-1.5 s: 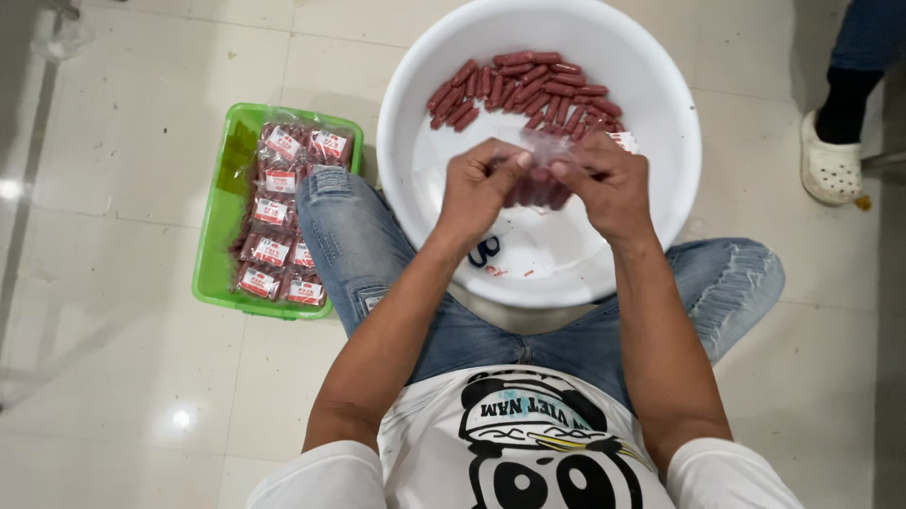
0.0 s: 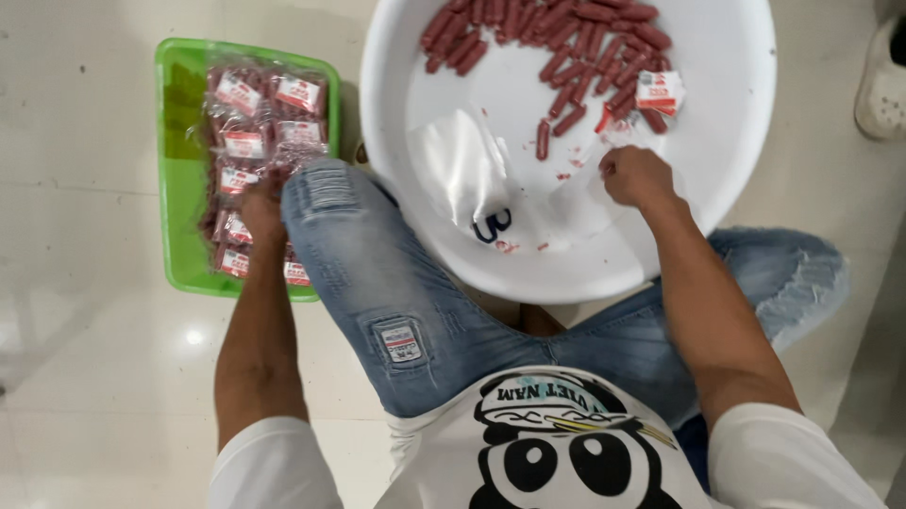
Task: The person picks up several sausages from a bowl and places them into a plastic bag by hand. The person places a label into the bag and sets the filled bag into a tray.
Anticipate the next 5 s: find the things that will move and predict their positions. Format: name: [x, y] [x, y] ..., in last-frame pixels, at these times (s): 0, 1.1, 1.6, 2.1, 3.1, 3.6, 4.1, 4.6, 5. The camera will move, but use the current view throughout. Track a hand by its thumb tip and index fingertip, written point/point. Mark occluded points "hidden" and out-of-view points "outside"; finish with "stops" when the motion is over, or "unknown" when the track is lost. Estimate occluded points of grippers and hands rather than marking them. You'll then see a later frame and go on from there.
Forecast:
clear plastic bag packed with sausages: [275, 191] [257, 249] [257, 249] [257, 249] hidden hidden hidden hidden hidden
clear plastic bag: hidden [602, 177] [602, 162] [595, 163] [597, 182] [589, 187] [577, 220] [579, 188] [571, 175]
left hand: [285, 194]/[276, 182] [609, 229]/[558, 156] [588, 160]/[571, 153] [577, 145]/[581, 142] [590, 160]/[588, 159] [578, 185]/[551, 118] [575, 145]/[583, 163] [579, 153]/[573, 170] [575, 150]/[560, 134]
right hand: [608, 176]/[605, 169] [605, 161]/[609, 160] [620, 156]/[625, 120] [606, 138]/[607, 125] [615, 147]/[610, 160] [601, 161]/[598, 146] [578, 160]/[584, 180] [637, 140]/[593, 131] [585, 168]/[582, 170]

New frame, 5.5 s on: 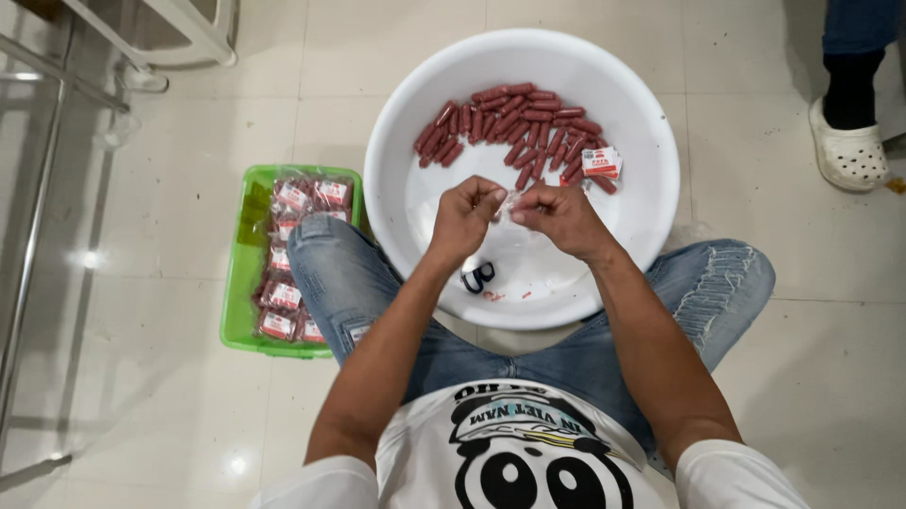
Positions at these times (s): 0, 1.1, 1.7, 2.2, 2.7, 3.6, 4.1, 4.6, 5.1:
clear plastic bag: [508, 216] [519, 199] [516, 184] [546, 198] [532, 197] [361, 77] [382, 87] [438, 121] [506, 160]
handful of red sausages: hidden hidden hidden hidden [441, 132] [449, 139] [477, 124] [516, 103] [537, 115]
left hand: [504, 192]/[506, 194] [491, 193]/[494, 203] [498, 187]/[480, 180] [531, 197]/[507, 177] [514, 193]/[509, 189] [331, 79]/[344, 66] [346, 81]/[360, 73] [415, 103]/[428, 100] [490, 143]/[502, 144]
right hand: [512, 212]/[512, 208] [527, 196]/[540, 205] [543, 196]/[544, 206] [557, 179]/[564, 172] [539, 195]/[541, 173] [461, 159]/[446, 143] [451, 167]/[452, 163] [499, 99]/[508, 104] [521, 120]/[530, 109]

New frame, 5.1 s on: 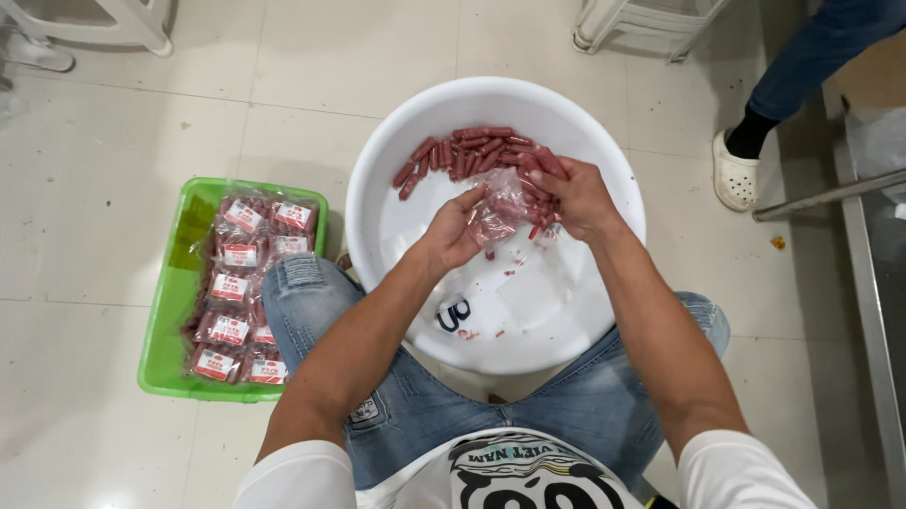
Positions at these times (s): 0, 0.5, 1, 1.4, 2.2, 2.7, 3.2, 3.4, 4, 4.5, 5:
clear plastic bag: [500, 205] [501, 209] [512, 217] [510, 214] [506, 204] [485, 184] [393, 124] [396, 128] [464, 152] [485, 173] [438, 128]
handful of red sausages: [542, 170] [548, 183] [548, 203] [537, 212] [515, 210] [486, 196] [395, 135] [396, 138] [461, 159] [487, 183] [435, 138]
red sausage: hidden hidden hidden hidden hidden hidden hidden hidden [523, 141] [492, 149] [427, 112]
left hand: [486, 187]/[497, 189] [488, 189]/[501, 191] [503, 185]/[523, 194] [500, 183]/[519, 190] [489, 175]/[514, 183] [481, 168]/[487, 171] [374, 113]/[370, 109] [367, 117]/[375, 118] [434, 128]/[463, 140] [477, 145]/[491, 154] [419, 115]/[428, 107]
right hand: [526, 172]/[533, 162] [543, 169]/[550, 170] [545, 205]/[555, 184] [543, 207]/[548, 188] [546, 191]/[559, 177] [503, 157]/[499, 148] [437, 196]/[435, 198] [427, 178]/[425, 179] [533, 151]/[549, 135] [479, 161]/[487, 153] [583, 188]/[577, 184]

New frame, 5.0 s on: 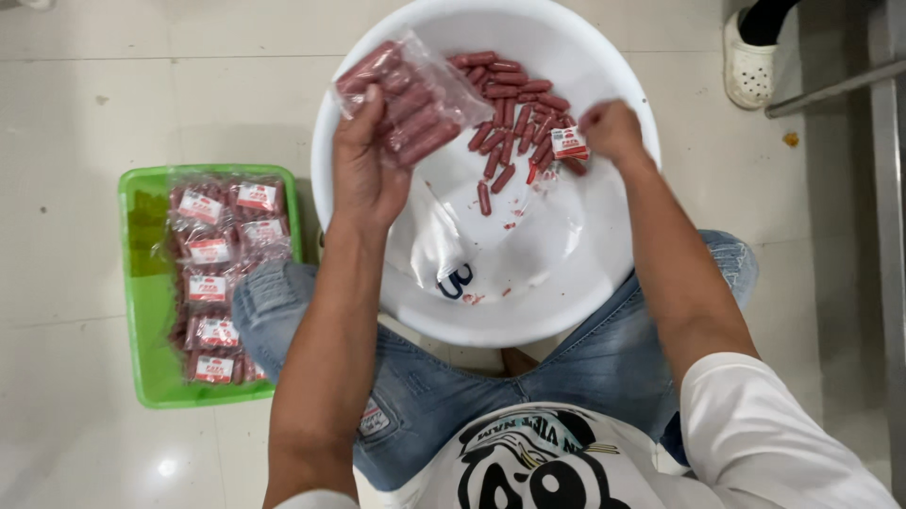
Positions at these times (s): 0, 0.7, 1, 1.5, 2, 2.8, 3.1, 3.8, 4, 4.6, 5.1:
clear plastic bag: [411, 102] [428, 101] [444, 109] [502, 185] [518, 225] [519, 227] [520, 228] [509, 217] [508, 217] [516, 217] [503, 218]
handful of red sausages: [408, 113] [423, 110] [440, 120] [497, 194] [512, 233] [512, 235] [513, 234] [506, 226] [505, 224] [510, 225] [502, 226]
red sausage: [392, 83] [411, 84] [427, 94] [492, 167] [506, 210] [507, 213] [509, 213] [499, 203] [499, 202] [504, 204] [495, 201]
red and white paper label: [569, 141] [569, 134] [568, 138] [581, 156] [594, 192] [559, 224] [555, 226] [535, 217] [528, 221] [537, 222] hidden
left hand: [383, 92]/[393, 74] [400, 86]/[402, 80] [404, 89]/[421, 90] [475, 152]/[491, 157] [482, 192]/[509, 194] [476, 189]/[516, 194] [476, 190]/[518, 199] [464, 184]/[505, 184] [474, 186]/[505, 184] [490, 194]/[503, 193] [488, 194]/[496, 191]
right hand: [585, 126]/[578, 123] [570, 150]/[575, 146] [586, 142]/[591, 135] [591, 158]/[593, 138] [599, 191]/[605, 187] [563, 212]/[566, 212] [565, 218]/[567, 216] [539, 203]/[525, 199] [523, 202]/[513, 195] [543, 166]/[539, 155] [519, 167]/[513, 143]

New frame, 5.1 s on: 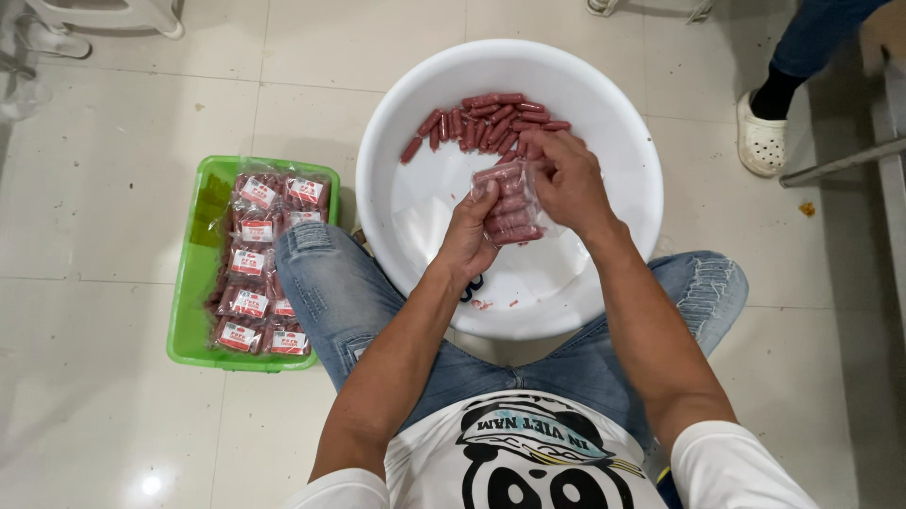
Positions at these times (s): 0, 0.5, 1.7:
clear plastic bag: [510, 202] [499, 179] [464, 208]
handful of red sausages: [508, 209] [497, 189] [465, 223]
red sausage: [504, 187] [489, 169] [488, 217]
left hand: [498, 177]/[505, 178] [475, 161]/[483, 158] [437, 194]/[444, 194]
right hand: [527, 161]/[523, 138] [506, 174]/[520, 160] [478, 177]/[479, 172]

